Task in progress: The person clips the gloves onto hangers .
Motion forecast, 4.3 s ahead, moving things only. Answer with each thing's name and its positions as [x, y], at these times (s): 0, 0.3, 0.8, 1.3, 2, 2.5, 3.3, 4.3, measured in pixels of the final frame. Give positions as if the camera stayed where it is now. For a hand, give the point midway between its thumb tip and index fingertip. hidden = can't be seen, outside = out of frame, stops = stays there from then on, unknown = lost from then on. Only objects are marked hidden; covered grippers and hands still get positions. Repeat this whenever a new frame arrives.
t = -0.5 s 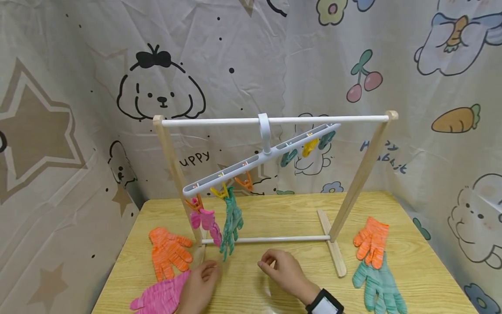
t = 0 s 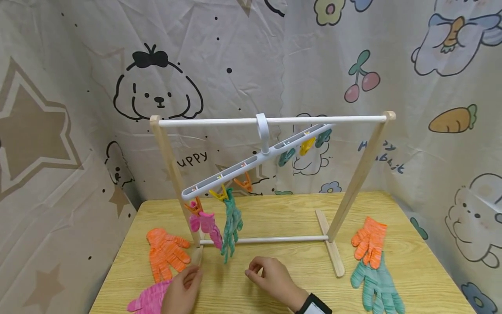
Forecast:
pink knit glove: [151, 299] [151, 299] [157, 292] [159, 291] [158, 291] [155, 292] [153, 293] [156, 296]
left hand: [198, 262] [192, 264] [184, 268] [183, 282] [184, 283] [184, 284] [182, 286] [181, 289]
right hand: [242, 267] [238, 272] [234, 277] [230, 279] [223, 282] [220, 289] stops

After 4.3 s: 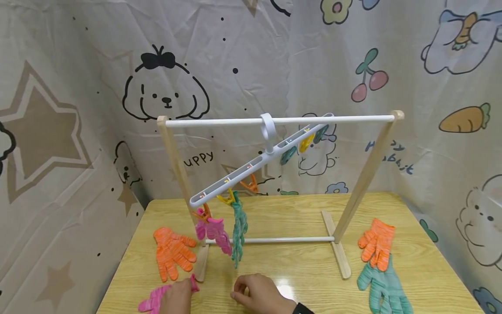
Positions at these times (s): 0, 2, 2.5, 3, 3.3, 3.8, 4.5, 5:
pink knit glove: [163, 294] hidden hidden [197, 298] [206, 297] [237, 284] [253, 284] [259, 279]
right hand: [228, 289] [249, 263] [250, 259] [252, 256] [254, 254] [256, 249] [258, 242] [258, 239]

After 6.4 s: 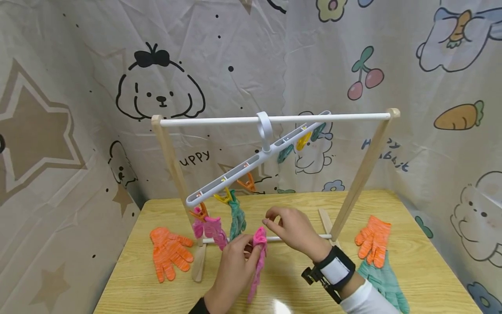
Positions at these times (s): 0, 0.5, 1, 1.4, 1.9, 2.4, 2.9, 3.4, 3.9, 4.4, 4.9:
pink knit glove: [258, 260] [255, 252] [253, 247] [252, 245] [251, 242] [251, 241] [251, 240] [250, 240] [248, 234] [243, 223] [245, 219]
left hand: [257, 241] [253, 233] [250, 231] [249, 230] [248, 227] [248, 224] [249, 224] [248, 224] [244, 218] [238, 208] [240, 204]
right hand: [259, 218] [255, 200] [245, 184] [238, 182] [236, 178] stops

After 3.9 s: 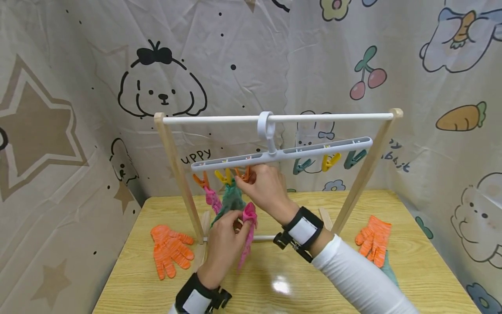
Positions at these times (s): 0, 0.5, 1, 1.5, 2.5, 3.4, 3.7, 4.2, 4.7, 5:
pink knit glove: [249, 233] [244, 221] [247, 218] [248, 218] stops
left hand: [245, 217] [239, 207] [241, 203] [243, 202] [242, 197] [243, 198] stops

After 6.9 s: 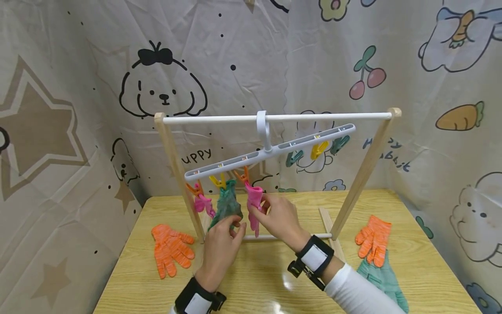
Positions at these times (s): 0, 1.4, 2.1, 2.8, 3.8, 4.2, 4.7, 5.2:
green knit glove: [384, 281] [384, 281] [384, 281] [384, 281] [376, 280] [375, 278] [375, 276] [377, 280]
left hand: [239, 219] [243, 250] [255, 260] [266, 267] [267, 268] [269, 267] [272, 268] [273, 270]
right hand: [249, 206] [266, 240] [282, 254] [317, 250] [358, 267] [360, 265] [361, 266] [361, 269]

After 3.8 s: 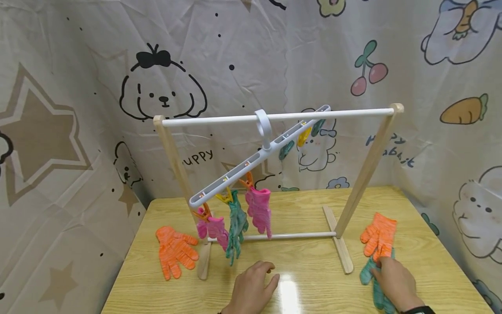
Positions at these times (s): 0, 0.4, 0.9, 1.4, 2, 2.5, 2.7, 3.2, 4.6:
green knit glove: [380, 281] [379, 281] [379, 281] [380, 284] [378, 281] [377, 277] [378, 275] [371, 270] [369, 256]
orange knit glove: [380, 235] [380, 235] [380, 235] [380, 235] [381, 235] [378, 234] [376, 233] [365, 233] [351, 246]
left hand: [271, 268] [273, 267] [276, 268] [277, 270] [273, 267] [274, 265] [274, 265] [279, 260] [289, 242]
right hand: [363, 266] [365, 264] [366, 265] [367, 268] [367, 259] [368, 254] [367, 252] [359, 249] [357, 238]

